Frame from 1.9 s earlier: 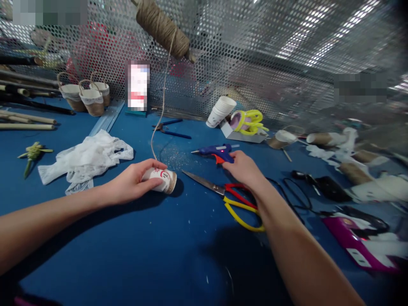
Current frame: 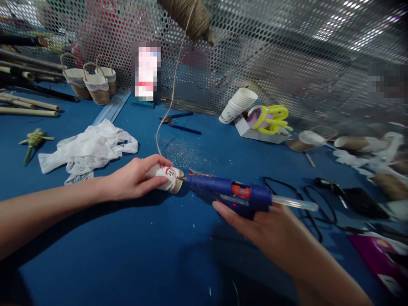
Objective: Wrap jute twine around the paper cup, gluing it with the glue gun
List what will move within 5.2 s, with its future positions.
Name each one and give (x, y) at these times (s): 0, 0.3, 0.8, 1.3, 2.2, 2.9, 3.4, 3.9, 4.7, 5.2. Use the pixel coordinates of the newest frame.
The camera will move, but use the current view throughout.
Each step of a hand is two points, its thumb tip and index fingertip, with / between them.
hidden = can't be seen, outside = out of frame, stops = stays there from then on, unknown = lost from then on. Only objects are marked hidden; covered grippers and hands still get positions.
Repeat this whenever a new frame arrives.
blue hot glue gun: (228, 193) (230, 196) (229, 188) (230, 191) (232, 197) (227, 184) (228, 183) (231, 188) (231, 197) (230, 188)
left hand: (166, 178)/(170, 168) (166, 179)/(170, 169) (166, 184)/(173, 172) (165, 186)/(174, 173) (164, 183)/(172, 170) (165, 189)/(174, 175) (165, 190)/(176, 178) (164, 186)/(173, 172) (165, 182)/(171, 170) (165, 187)/(174, 173)
right hand: (217, 205)/(230, 229) (218, 208)/(217, 219) (219, 197)/(245, 230) unknown

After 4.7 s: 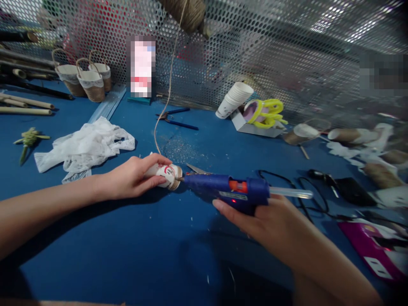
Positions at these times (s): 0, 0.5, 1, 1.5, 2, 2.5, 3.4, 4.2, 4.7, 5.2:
white paper cup with red print: (166, 175) (166, 176) (167, 177) (168, 174) (172, 181) (170, 185) (172, 191) (173, 195) (173, 193) (169, 188)
blue hot glue gun: (228, 190) (226, 181) (230, 159) (233, 143) hidden hidden (225, 151) stops
jute twine strand: (169, 99) (169, 99) (169, 99) (169, 99) (169, 99) (215, 101) (207, 109) (200, 108) (194, 105) (191, 101)
left hand: (163, 177)/(169, 165) (163, 182)/(172, 168) (164, 185)/(174, 173) (163, 185)/(173, 172) (166, 197)/(177, 184) (170, 190)/(177, 164) (170, 199)/(180, 173) (166, 205)/(184, 184) (166, 204)/(184, 184) (169, 188)/(177, 169)
right hand: (218, 201)/(244, 229) (215, 191)/(245, 218) unknown

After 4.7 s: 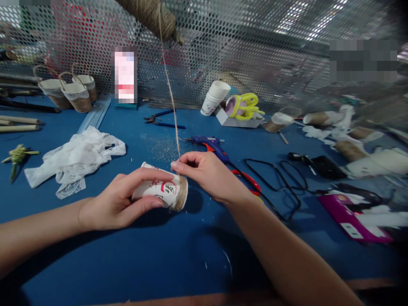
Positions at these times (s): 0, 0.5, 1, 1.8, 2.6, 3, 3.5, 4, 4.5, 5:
white paper cup with red print: (163, 189) (160, 184) (153, 168) (155, 169) (156, 171) (157, 175) (161, 181) (163, 188) (167, 200) (172, 215)
jute twine strand: (174, 107) (171, 104) (157, 101) (157, 101) (157, 101) (157, 101) (162, 107) (165, 110) (163, 102) (164, 106)
left hand: (158, 199)/(172, 179) (160, 184)/(166, 166) (156, 169)/(157, 155) (157, 178)/(162, 161) (157, 168)/(161, 149) (159, 178)/(167, 161) (161, 187)/(175, 171) (163, 193)/(175, 179) (168, 203)/(181, 189) (171, 219)/(185, 206)
right hand: (170, 164)/(174, 172) (169, 163)/(173, 173) (172, 171)/(173, 170) (169, 177)/(176, 176) (174, 179)/(179, 181) (170, 180)/(176, 180) (182, 169)/(165, 167) (171, 118)/(166, 123) (167, 109)/(161, 105) (166, 181)/(155, 186)

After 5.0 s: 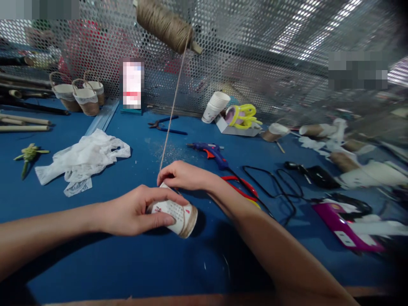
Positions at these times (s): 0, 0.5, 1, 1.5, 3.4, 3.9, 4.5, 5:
white paper cup with red print: (175, 215) (167, 190) (163, 183) stops
blue hot glue gun: (211, 151) (211, 151) (211, 147) (214, 168) (214, 191) (213, 186) (213, 180) (214, 180)
left hand: (174, 219)/(187, 208) (167, 194)/(177, 182) (164, 185)/(170, 174) (163, 179)/(167, 172) (164, 177)/(167, 172) (163, 179)/(168, 173) stops
right hand: (168, 183)/(158, 189) (177, 153)/(173, 151) (214, 158)/(215, 152) (207, 183)/(204, 184) (212, 193)/(209, 202) unknown

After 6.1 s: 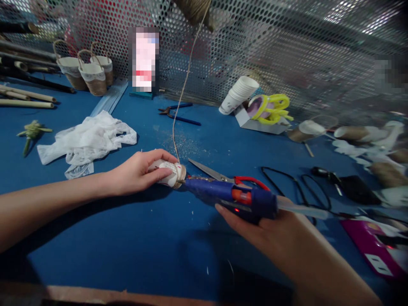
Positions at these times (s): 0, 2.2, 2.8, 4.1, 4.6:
white paper cup with red print: (168, 173) (169, 175) (169, 174) (172, 176) (174, 183)
blue hot glue gun: (231, 197) (234, 185) hidden (212, 138) (224, 143)
left hand: (172, 170)/(176, 164) (169, 174)/(175, 166) (170, 173)/(176, 165) (168, 191)/(184, 181) (171, 199)/(188, 190)
right hand: (237, 210)/(213, 208) (235, 201)/(216, 205) unknown

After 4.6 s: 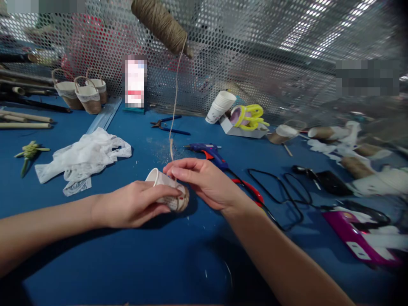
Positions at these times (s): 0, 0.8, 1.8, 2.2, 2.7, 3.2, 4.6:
white paper cup with red print: (168, 191) (160, 189) (163, 194) (164, 195) (163, 194) (160, 180) (165, 171)
jute twine strand: (174, 115) (177, 131) (173, 126) (173, 125) (173, 124) (172, 119) (173, 103)
left hand: (166, 206)/(181, 196) (167, 178)/(168, 166) (165, 191)/(174, 176) (163, 193)/(172, 177) (162, 193)/(170, 177) (162, 172)/(165, 159) (163, 182)/(170, 158)
right hand: (171, 171)/(169, 170) (192, 157)/(193, 159) (179, 164)/(180, 169) (174, 169)/(177, 174) (172, 173)/(175, 177) (176, 163)/(173, 169) (181, 170)/(184, 174)

